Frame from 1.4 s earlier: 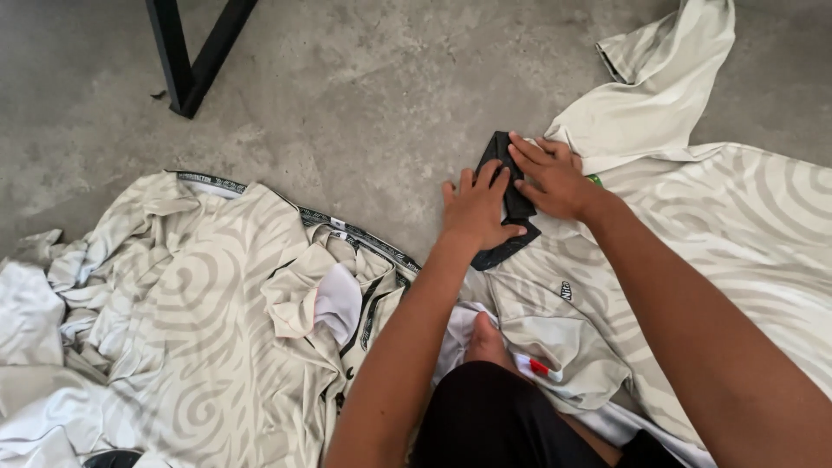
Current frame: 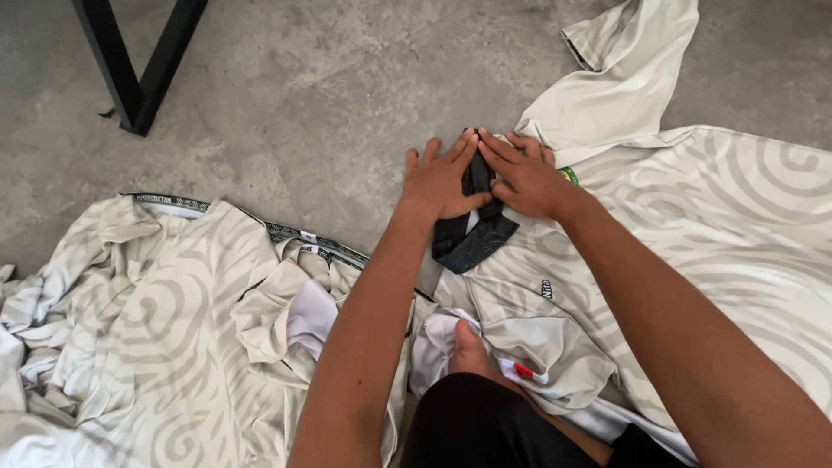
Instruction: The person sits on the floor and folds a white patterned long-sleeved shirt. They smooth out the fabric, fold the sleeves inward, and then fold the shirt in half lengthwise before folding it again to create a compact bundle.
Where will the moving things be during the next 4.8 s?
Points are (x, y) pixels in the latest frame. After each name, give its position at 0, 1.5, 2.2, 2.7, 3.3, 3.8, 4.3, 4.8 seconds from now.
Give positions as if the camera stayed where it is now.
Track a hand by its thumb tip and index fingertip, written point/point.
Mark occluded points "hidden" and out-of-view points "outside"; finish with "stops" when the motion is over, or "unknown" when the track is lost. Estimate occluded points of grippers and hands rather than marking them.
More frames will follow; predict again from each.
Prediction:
white swirl-patterned shirt with black collar: (676, 247) (688, 253) stops
left hand: (489, 196)/(473, 140) (490, 225)/(472, 139) (491, 227)/(472, 139) (492, 227)/(472, 140) (500, 199)/(476, 129) (491, 248)/(481, 207) (497, 229)/(480, 194) (485, 187)/(473, 158)
right hand: (492, 186)/(477, 143) (496, 227)/(476, 148) (495, 215)/(479, 150) (495, 223)/(476, 149) stops

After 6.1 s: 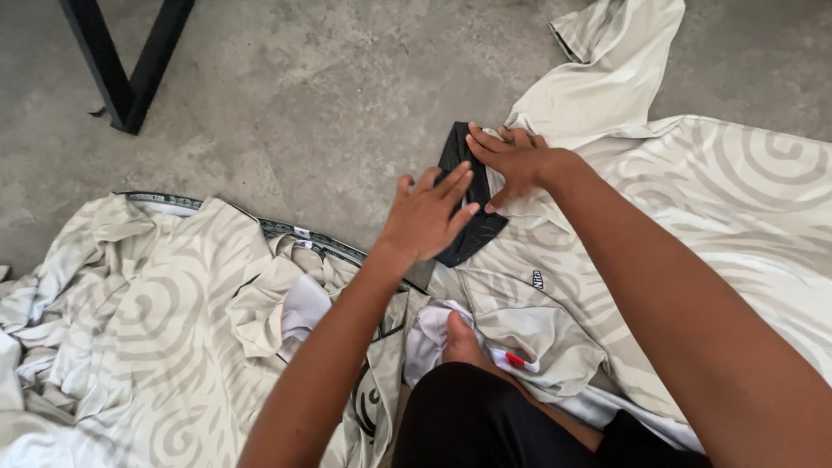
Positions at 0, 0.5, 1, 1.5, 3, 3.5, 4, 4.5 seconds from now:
white swirl-patterned shirt with black collar: (676, 237) (674, 242) (676, 265) (673, 280) (679, 287) (681, 284) (679, 283) (669, 250)
left hand: (472, 208)/(469, 177) (462, 250)/(454, 223) (444, 248)/(438, 216) (445, 254)/(433, 254) (441, 268)/(428, 254) (442, 247)/(435, 250) (444, 245)/(428, 241) (449, 212)/(435, 210)
right hand: (487, 211)/(467, 139) (486, 214)/(466, 141) (498, 217)/(498, 164) (472, 263)/(474, 223) (479, 261)/(474, 223) (486, 258)/(474, 223) (485, 260)/(474, 221) (481, 166)/(465, 155)

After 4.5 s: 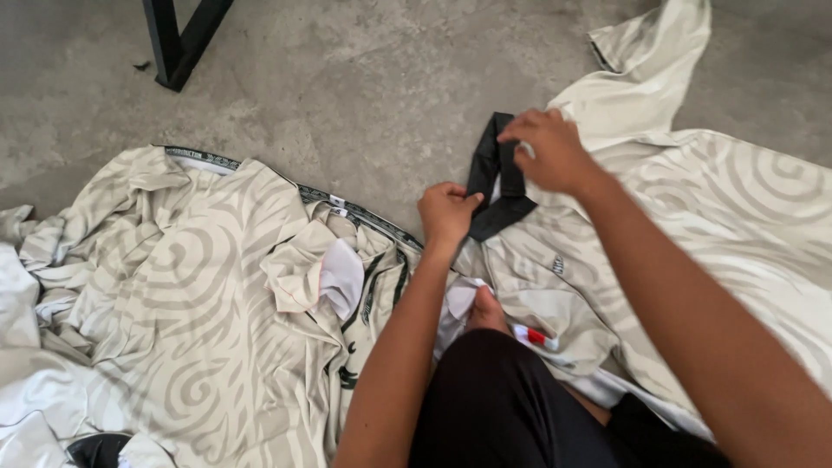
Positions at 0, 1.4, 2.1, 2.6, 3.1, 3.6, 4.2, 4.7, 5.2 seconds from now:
white swirl-patterned shirt with black collar: (689, 244) (633, 228) (659, 223) (670, 229) (667, 232) (673, 243) (687, 274) stops
left hand: (478, 196)/(465, 193) (478, 147)/(475, 160) (480, 150)/(493, 123) (460, 199)/(479, 173) (438, 240)/(459, 223) (461, 234)/(461, 227) (458, 234)/(449, 219) (460, 243)/(439, 232) (455, 233)/(443, 221)
right hand: (517, 154)/(502, 142) (493, 129)/(478, 111) (493, 154)/(489, 119) (492, 155)/(489, 120) (490, 156)/(488, 122) (492, 158)/(483, 124) (497, 238)/(496, 202) (489, 227)/(498, 202) (490, 224)/(498, 205)

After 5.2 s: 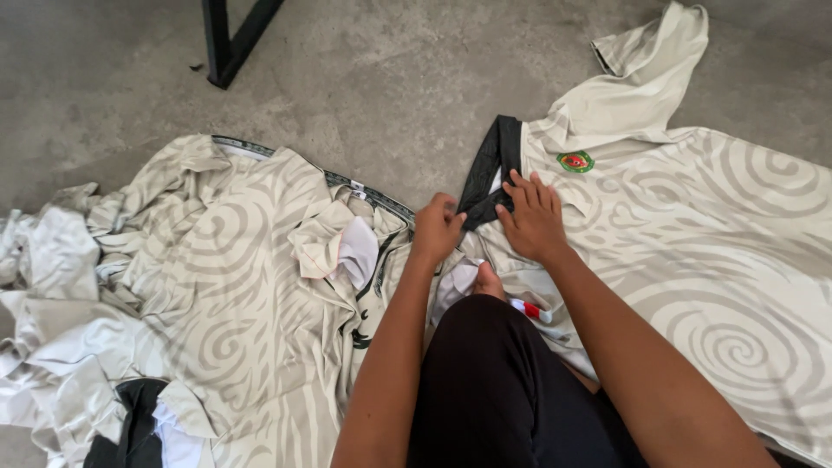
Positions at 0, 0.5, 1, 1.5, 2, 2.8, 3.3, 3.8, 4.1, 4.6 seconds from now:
white swirl-patterned shirt with black collar: (676, 250) (681, 255) (682, 252) (680, 251) (678, 251) (683, 246) (682, 251) (682, 249) (685, 255) (700, 253)
left hand: (464, 215)/(454, 204) (462, 222)/(476, 214) (476, 229)/(479, 214) (469, 223)/(480, 197) (488, 247)/(483, 211) (520, 219)/(506, 176) (489, 239)/(473, 200) (482, 262)/(468, 225) (480, 249)/(470, 224) (512, 203)/(508, 187)
right hand: (496, 207)/(504, 191) (502, 203)/(506, 193) (508, 205)/(506, 192) (508, 205)/(508, 190) (509, 205)/(508, 188) (507, 205)/(508, 190) (507, 204)/(508, 189) (506, 204)/(509, 190) (507, 204)/(506, 187) (631, 221)/(619, 211)

